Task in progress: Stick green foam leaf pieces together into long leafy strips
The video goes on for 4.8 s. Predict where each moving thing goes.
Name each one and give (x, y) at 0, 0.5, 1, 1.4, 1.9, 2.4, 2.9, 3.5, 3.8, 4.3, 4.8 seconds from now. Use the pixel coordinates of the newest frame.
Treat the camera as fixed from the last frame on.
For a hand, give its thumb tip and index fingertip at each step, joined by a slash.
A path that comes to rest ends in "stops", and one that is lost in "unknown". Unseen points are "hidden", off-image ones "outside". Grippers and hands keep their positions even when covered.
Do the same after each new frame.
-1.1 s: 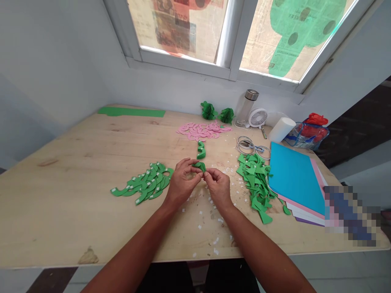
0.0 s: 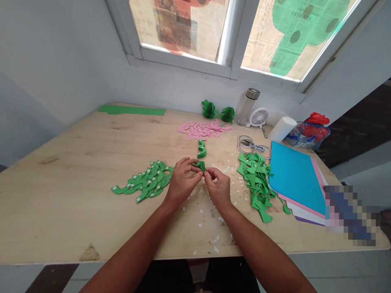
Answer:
left hand: (201, 173)/(202, 175) (199, 174)/(201, 177) (201, 173)/(202, 175) (200, 174)/(201, 177) (198, 173)/(199, 176) (201, 174)/(201, 176) (202, 172)/(201, 174) (194, 165)/(193, 169) (196, 168)/(196, 156) (198, 172)/(201, 165) (200, 170)/(201, 166)
right hand: (206, 173)/(202, 171) (206, 174)/(201, 172) (206, 174)/(202, 171) (205, 174)/(201, 172) (206, 171)/(203, 170) (210, 168)/(208, 167) (212, 166)/(210, 166) (211, 165)/(208, 166) (208, 168)/(205, 169) (203, 172)/(201, 174) (200, 175)/(200, 175)

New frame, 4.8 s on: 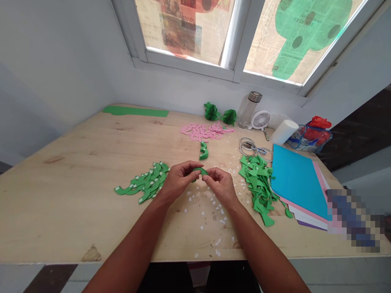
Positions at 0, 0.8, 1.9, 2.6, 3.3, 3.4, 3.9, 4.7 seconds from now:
left hand: (203, 172)/(204, 168) (201, 169)/(200, 165) (200, 168)/(196, 156) (203, 172)/(199, 157) (206, 173)/(202, 166) (205, 173)/(201, 166) (201, 168)/(200, 171) (197, 165)/(196, 165)
right hand: (203, 177)/(203, 177) (211, 169)/(206, 171) (210, 171)/(210, 175) (205, 175)/(205, 178) (206, 173)/(206, 177) (206, 173)/(206, 178) (203, 176)/(203, 180) (199, 180)/(198, 183)

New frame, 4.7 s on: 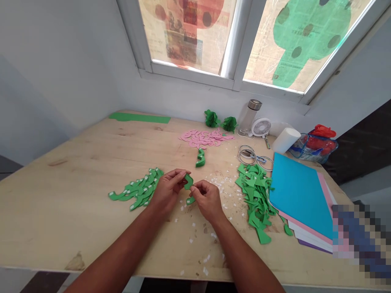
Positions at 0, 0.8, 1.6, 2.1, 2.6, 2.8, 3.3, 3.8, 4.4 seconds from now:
wavy green foam leaf strip: (189, 186) (187, 183) (198, 183) (192, 185) (196, 190) (195, 191) (196, 194) (196, 199) (199, 195)
left hand: (189, 174)/(189, 173) (187, 170)/(187, 171) (196, 180)/(197, 176) (190, 175)/(190, 179) (197, 182)/(196, 184) (197, 182)/(196, 185) (195, 180)/(194, 184) (198, 183)/(196, 186) (199, 185)/(202, 181)
right hand: (191, 189)/(190, 192) (190, 189)/(188, 191) (198, 184)/(199, 187) (197, 185)/(195, 189) (202, 182)/(199, 182) (199, 184)/(197, 184) (198, 185)/(198, 186) (198, 186)/(198, 187) (202, 182)/(202, 184)

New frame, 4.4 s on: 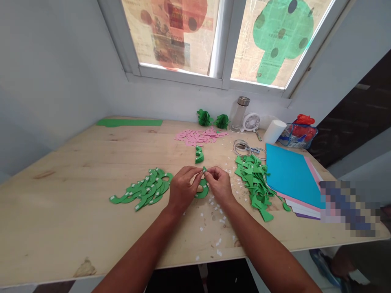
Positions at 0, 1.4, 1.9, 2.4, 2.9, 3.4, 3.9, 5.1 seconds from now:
wavy green foam leaf piece: (123, 199) (123, 199) (123, 199) (123, 199) (123, 199) (123, 199) (123, 199) (130, 194)
left hand: (202, 174)/(205, 172) (198, 174)/(201, 176) (200, 175)/(202, 177) (199, 175)/(202, 176) (196, 173)/(198, 172) (197, 173)/(200, 175) (197, 175)/(200, 172) (126, 192)/(128, 191)

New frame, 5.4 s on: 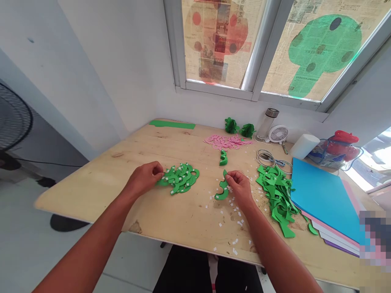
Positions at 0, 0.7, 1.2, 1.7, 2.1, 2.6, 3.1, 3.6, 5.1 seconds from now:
wavy green foam leaf piece: (165, 178) (163, 170) (154, 165) (181, 170) (223, 177) (226, 179) stops
wavy green foam leaf piece: hidden (166, 184) (163, 176) (169, 200) stops
left hand: (162, 175)/(163, 176) (160, 169)/(163, 169) (153, 165)/(154, 164) (180, 169)/(180, 167) (222, 177)/(218, 178) (226, 180)/(221, 183) (225, 180)/(220, 183) (225, 179)/(221, 182) (226, 182)/(226, 176)

